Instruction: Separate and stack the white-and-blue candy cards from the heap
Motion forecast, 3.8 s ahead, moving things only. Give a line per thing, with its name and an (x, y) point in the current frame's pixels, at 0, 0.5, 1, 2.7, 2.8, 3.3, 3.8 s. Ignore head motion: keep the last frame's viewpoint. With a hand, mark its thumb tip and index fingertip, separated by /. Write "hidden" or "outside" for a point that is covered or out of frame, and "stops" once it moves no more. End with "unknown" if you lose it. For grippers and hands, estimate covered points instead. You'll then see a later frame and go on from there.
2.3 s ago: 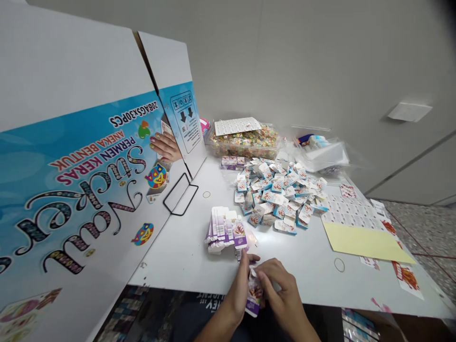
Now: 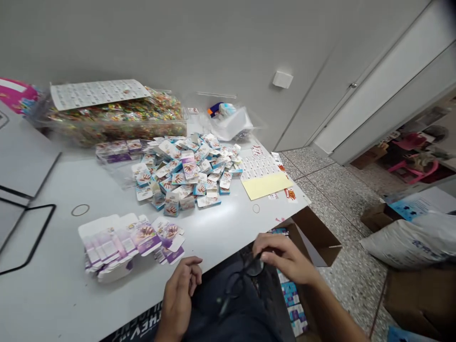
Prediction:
small purple-and-white candy carton: hidden hidden hidden (185, 309) (183, 320) (195, 324) (199, 315)
black-framed eyeglasses: (241, 279) (286, 246) (279, 241) (257, 257) stops
left hand: (189, 263)/(200, 261) (202, 263)/(207, 263) (207, 265)/(209, 265) unknown
right hand: (263, 257)/(258, 260) (293, 247)/(294, 247) (268, 243)/(271, 241) (196, 329)/(183, 305) (199, 318)/(181, 307) (208, 335)/(187, 319) (199, 323)/(191, 326)

